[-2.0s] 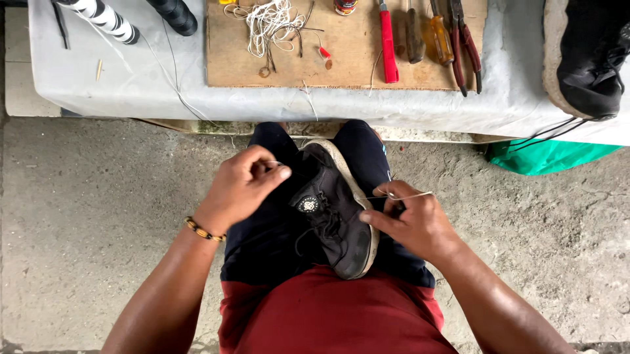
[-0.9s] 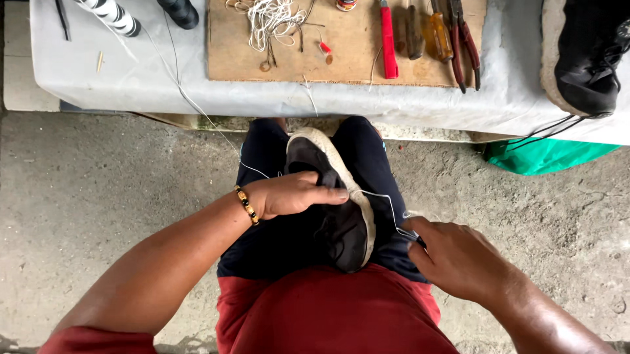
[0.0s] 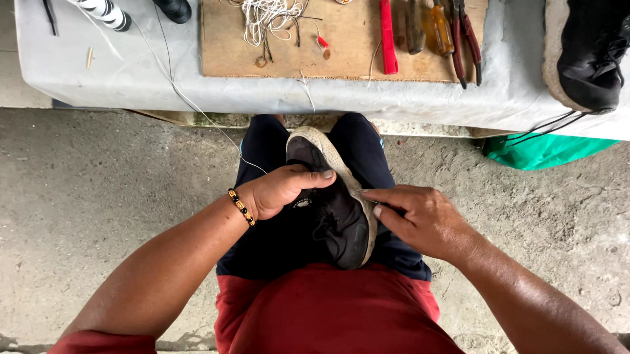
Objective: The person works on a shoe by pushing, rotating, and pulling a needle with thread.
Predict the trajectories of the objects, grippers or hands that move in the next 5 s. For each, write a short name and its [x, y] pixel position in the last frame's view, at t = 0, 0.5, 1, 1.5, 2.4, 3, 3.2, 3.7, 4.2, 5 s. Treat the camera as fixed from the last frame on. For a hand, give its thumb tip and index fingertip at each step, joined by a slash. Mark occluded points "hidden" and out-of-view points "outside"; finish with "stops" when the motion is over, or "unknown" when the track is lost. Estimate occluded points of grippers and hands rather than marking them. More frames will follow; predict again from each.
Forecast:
black sneaker with white sole: [335, 202] [334, 201] [334, 200] [330, 185] [337, 195] [338, 201] [338, 203] [337, 205] [340, 200] [342, 200]
stitching awl with red and black handle: [386, 205] [379, 202] [359, 195] [366, 193] [380, 189] [369, 193] [368, 196] [365, 201] [396, 186] [387, 197]
white stitching thread: [252, 165] [253, 166] [257, 162] [262, 161] [291, 162] [240, 139] [249, 153] [245, 154] [256, 156] [255, 148]
left hand: [339, 179]/[342, 182] [339, 184]/[344, 189] [343, 190]/[345, 190] [343, 195]/[346, 191] [299, 174]/[294, 166] [308, 170]/[316, 170] [314, 186]/[315, 192] [310, 197]/[313, 202] [316, 189]/[324, 192] [310, 172]/[311, 172]
right hand: [380, 202]/[364, 188] [375, 201]/[367, 195] [369, 197]/[362, 197] [356, 203]/[355, 195] [371, 194]/[371, 186] [370, 192]/[369, 185] [366, 198]/[370, 191] [361, 203]/[370, 199] [366, 198]/[405, 191] [359, 210]/[377, 197]

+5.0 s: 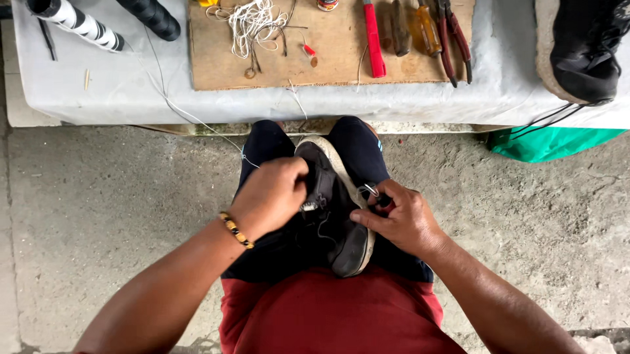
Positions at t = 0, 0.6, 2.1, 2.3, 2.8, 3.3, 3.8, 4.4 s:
stitching awl with red and black handle: [382, 202] [379, 198] [445, 227] [508, 219] [383, 201] [399, 223] [376, 206] [426, 189]
white stitching thread: [248, 160] [272, 167] [390, 192] [381, 193] [364, 192] [371, 203] [234, 154] [233, 155]
left hand: [304, 181]/[305, 180] [244, 152]/[239, 145] [288, 177]/[291, 169] [293, 186]/[298, 176] [288, 178]/[282, 179] [295, 187]/[303, 184] [291, 187]/[272, 190] [307, 156]/[300, 182]
right hand: [355, 216]/[372, 202] [374, 199]/[367, 187] [450, 213]/[427, 198] [531, 209]/[488, 204] [374, 205]/[361, 181] [391, 201]/[381, 206] [351, 212]/[373, 206] [396, 194]/[411, 172]

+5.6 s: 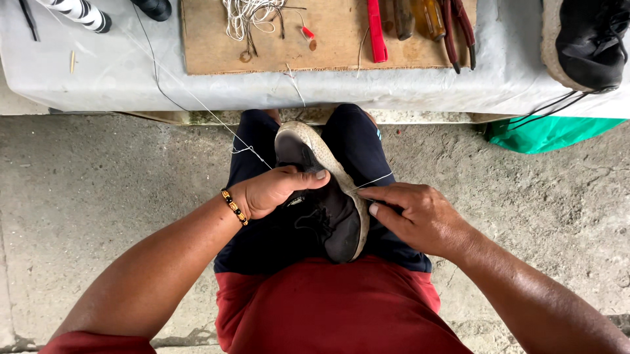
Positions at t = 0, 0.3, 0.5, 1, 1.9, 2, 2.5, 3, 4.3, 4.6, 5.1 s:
black sneaker with white sole: [327, 195] [326, 195] [327, 195] [325, 183] [322, 184] [321, 184] [319, 181] [331, 196] [332, 195] stops
stitching awl with red and black handle: [382, 204] [379, 204] [370, 198] [351, 194] [356, 188] [346, 197] [351, 189] [371, 198] [379, 190] [377, 190] [366, 192]
white stitching thread: [252, 150] [251, 151] [251, 150] [254, 149] [254, 146] [253, 145] [251, 143] [258, 147] [276, 172] [273, 193] [198, 111]
left hand: [326, 179]/[337, 180] [327, 178]/[337, 181] [330, 184]/[340, 188] [332, 186]/[336, 188] [331, 197]/[336, 193] [335, 198]/[341, 192] [330, 195]/[334, 193] [337, 187]/[329, 198] [265, 176]/[267, 170] [267, 175]/[278, 181] [305, 176]/[311, 181]
right hand: [372, 203]/[358, 187] [370, 204]/[358, 191] [370, 198]/[364, 192] [361, 195]/[362, 195] [346, 193]/[343, 191] [349, 197]/[339, 191] [346, 195]/[345, 191] [365, 211]/[366, 205] [364, 196]/[363, 186] [365, 196]/[363, 185] [368, 191]/[363, 186]

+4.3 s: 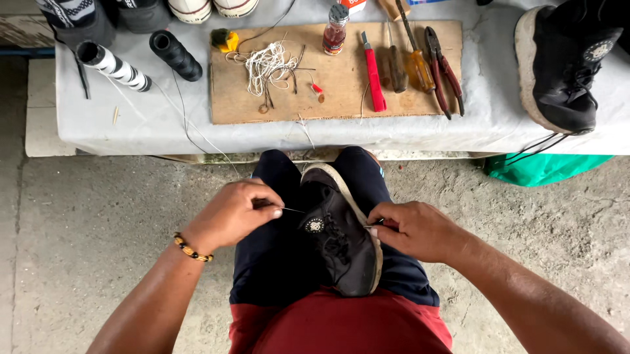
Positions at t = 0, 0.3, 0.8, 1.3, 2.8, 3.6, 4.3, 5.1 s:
stitching awl with red and black handle: [384, 225] [382, 225] [372, 227] [371, 232] [396, 245] [388, 228] [389, 222] [397, 225]
white stitching thread: [289, 209] [289, 229] [220, 155] [239, 184] [251, 211] [295, 196] [302, 194] [372, 224]
left hand: [279, 213]/[281, 207] [285, 214]/[293, 219] [315, 212]/[320, 217] [316, 223]/[333, 227] [323, 224]/[325, 222] [276, 189]/[276, 190] [290, 202]/[291, 185] [289, 202]/[287, 196]
right hand: [371, 231]/[369, 222] [371, 231]/[369, 221] [374, 226]/[369, 221] [368, 233]/[372, 228] [385, 221]/[375, 229] [363, 241]/[377, 221] [381, 222]/[375, 213] [387, 228]/[383, 216]

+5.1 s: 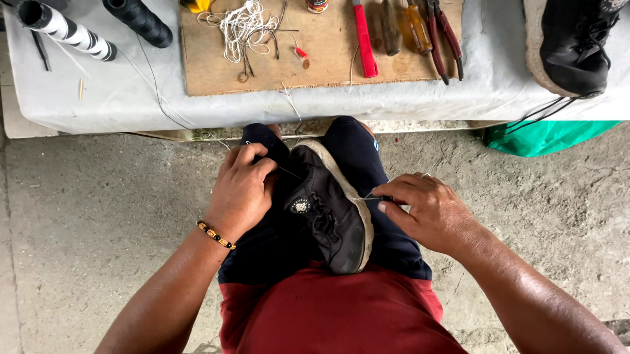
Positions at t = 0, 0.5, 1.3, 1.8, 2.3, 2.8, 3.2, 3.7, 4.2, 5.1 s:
black sneaker with white sole: [330, 206] [330, 206] [330, 206] [330, 206] [326, 208] [327, 206] [326, 206] [329, 207] [314, 201] [297, 205]
stitching awl with red and black handle: [388, 200] [411, 217] [406, 199] [407, 222] [373, 207] [370, 205] [368, 204] [382, 206] [376, 198] [346, 191]
white stitching thread: [362, 199] [371, 195] [368, 189] [373, 201] [361, 198] [361, 198] [359, 198] [234, 164] [236, 179] [220, 200]
left hand: [275, 178]/[274, 172] [276, 180]/[277, 169] [275, 178]/[272, 172] [274, 175]/[267, 175] [283, 190]/[293, 181] [288, 187]/[274, 188] [282, 180]/[263, 188] [307, 178]/[298, 184] [303, 212]/[308, 208] [285, 215]/[297, 206]
right hand: [377, 203]/[373, 191] [403, 201]/[383, 202] [388, 191]/[375, 186] [393, 198]/[394, 215] [348, 217]/[367, 203] [343, 210]/[368, 209] [343, 206]/[367, 208] [354, 212]/[361, 194] [347, 199]/[345, 180] [323, 186]/[312, 175]

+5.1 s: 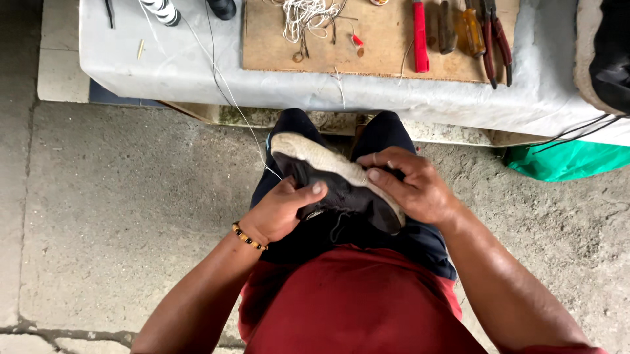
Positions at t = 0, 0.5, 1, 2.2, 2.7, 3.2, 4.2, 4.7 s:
stitching awl with red and black handle: [394, 173] [389, 174] [390, 178] [391, 172] [390, 181] [381, 190] [384, 190] [391, 191]
left hand: [321, 194]/[332, 189] [328, 192]/[334, 181] [317, 174]/[329, 179] [303, 187]/[309, 185] [313, 197]/[306, 207] [317, 190]/[321, 200] [303, 199]/[305, 199] [306, 199]/[294, 199]
right hand: [371, 165]/[360, 154] [367, 166]/[355, 163] [366, 175]/[359, 167] [370, 166]/[359, 163] [366, 180]/[359, 181] [359, 190]/[355, 188] [363, 188]/[358, 186] [367, 193]/[364, 190]

